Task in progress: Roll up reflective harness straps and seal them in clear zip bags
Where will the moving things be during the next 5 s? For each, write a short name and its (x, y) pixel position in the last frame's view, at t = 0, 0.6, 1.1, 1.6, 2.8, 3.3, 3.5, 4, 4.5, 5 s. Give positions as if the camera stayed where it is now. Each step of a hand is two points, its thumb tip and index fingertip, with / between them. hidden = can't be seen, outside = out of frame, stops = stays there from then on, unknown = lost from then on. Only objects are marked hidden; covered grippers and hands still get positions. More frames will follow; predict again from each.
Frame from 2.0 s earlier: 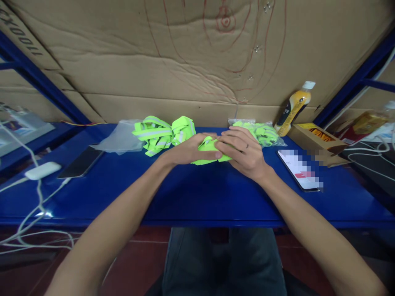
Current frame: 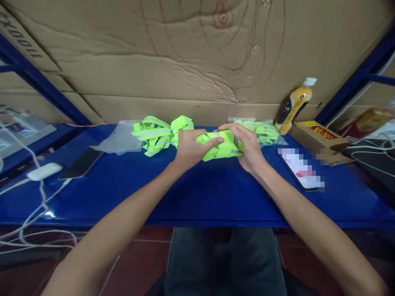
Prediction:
rolled neon reflective harness: (218, 146) (214, 148) (220, 143) (222, 144) (212, 151) (215, 149) (220, 143) (247, 126) (238, 135) (234, 140)
clear zip bag: (120, 138) (120, 138) (120, 138) (120, 138) (120, 138) (119, 127) (118, 123) (204, 121) (212, 146) (209, 147)
left hand: (226, 137)/(206, 149) (190, 122)/(210, 131) (211, 121)/(218, 136) (211, 124)/(221, 132) (145, 124)/(132, 129) unknown
right hand: (229, 126)/(220, 132) (201, 165)/(207, 141) (219, 147)/(222, 132) (216, 150)/(221, 134) (209, 156)/(212, 142) (212, 154)/(216, 140) (217, 148)/(222, 135) (251, 124)/(252, 113) (238, 136)/(240, 122) (233, 144)/(235, 129)

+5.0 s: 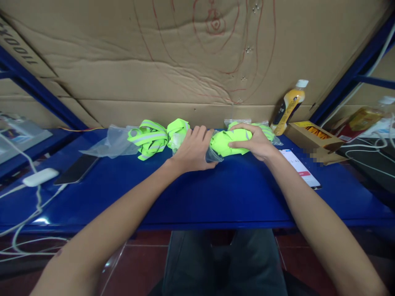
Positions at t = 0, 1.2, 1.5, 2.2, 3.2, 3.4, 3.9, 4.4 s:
rolled neon reflective harness: (230, 141) (221, 147) (219, 148) (210, 143) (209, 153) (217, 168) (216, 157) (215, 158)
clear zip bag: (202, 150) (192, 151) (192, 150) (196, 143) (209, 149) (213, 167) (213, 155) (212, 156)
left hand: (216, 159)/(214, 132) (216, 159)/(218, 140) (218, 160)/(218, 131) (219, 159)/(217, 122) (223, 142)/(214, 123) (221, 134)/(222, 143) (214, 131)/(215, 131) (213, 132)/(212, 137)
right hand: (228, 146)/(231, 131) (217, 152)/(221, 139) (217, 153)/(222, 133) (213, 152)/(216, 136) (220, 136)/(218, 140) (219, 138)/(219, 143) (223, 132)/(227, 136) (227, 132)/(230, 133)

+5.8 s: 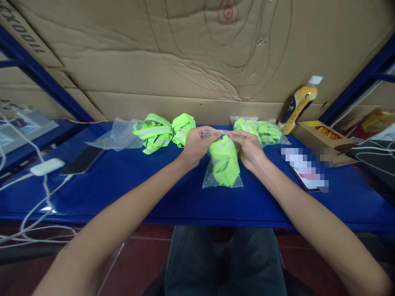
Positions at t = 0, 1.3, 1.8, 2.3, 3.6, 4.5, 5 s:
rolled neon reflective harness: (224, 160) (222, 131) (220, 131) (221, 129) (218, 128) stops
clear zip bag: (223, 160) (221, 129) (219, 131) (220, 130) (219, 127) stops
neon reflective harness with black buckle: (183, 129) (183, 129) (183, 129) (183, 129) (229, 105) (217, 119) (227, 125)
left hand: (224, 133)/(220, 136) (227, 121)/(216, 121) (232, 135)/(227, 123) (225, 123)/(221, 117) (208, 111)/(202, 110) (203, 115)/(208, 128) (227, 121)/(222, 113)
right hand: (225, 135)/(230, 135) (244, 130)/(247, 121) (236, 137)/(241, 126) (235, 136)/(241, 124) (241, 121)/(241, 120) (242, 128)/(239, 122) (239, 136)/(235, 124)

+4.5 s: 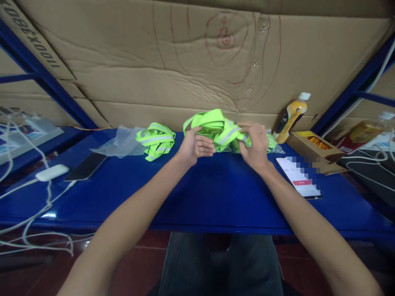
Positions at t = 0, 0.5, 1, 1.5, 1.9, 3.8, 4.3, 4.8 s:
neon reflective harness with black buckle: (216, 130) (225, 137) (215, 152) (221, 150) (222, 153) (197, 155) (201, 154) (214, 132)
left hand: (203, 126)/(208, 138) (224, 133)/(220, 125) (209, 132)/(213, 129) (221, 140)/(227, 129) (221, 147)/(226, 141) (48, 75)/(59, 96) (45, 89)/(74, 106) (26, 84)/(46, 95)
right hand: (239, 138)/(236, 133) (236, 146)/(231, 136) (222, 144)/(223, 138) (231, 134)/(230, 127) (230, 135)/(227, 131) (298, 118)/(316, 119) (336, 116)/(321, 116) unknown

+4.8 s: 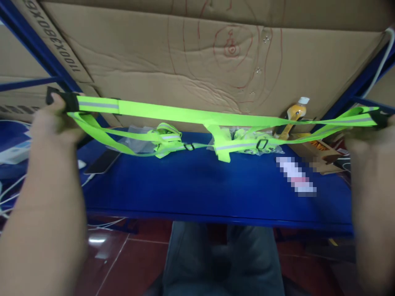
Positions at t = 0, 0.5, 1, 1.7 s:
neon reflective harness with black buckle: (217, 132) (212, 158) (217, 159) (220, 161)
left hand: (58, 88)/(73, 97) (197, 118)/(186, 123) (215, 146)/(216, 147) (219, 147)/(225, 138)

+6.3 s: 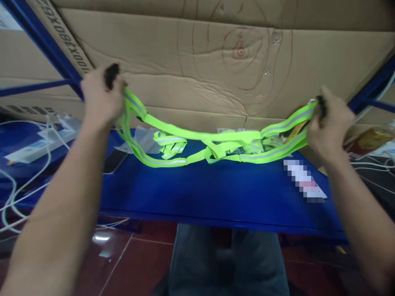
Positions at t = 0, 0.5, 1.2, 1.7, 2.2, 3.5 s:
neon reflective harness with black buckle: (213, 146) (224, 158) (224, 159) (226, 162) (227, 155) (230, 153)
right hand: (314, 111)/(318, 90) (238, 144)/(235, 133) (236, 145)/(235, 140) (236, 148)/(235, 139) (255, 129)/(246, 124) (248, 135)/(253, 135)

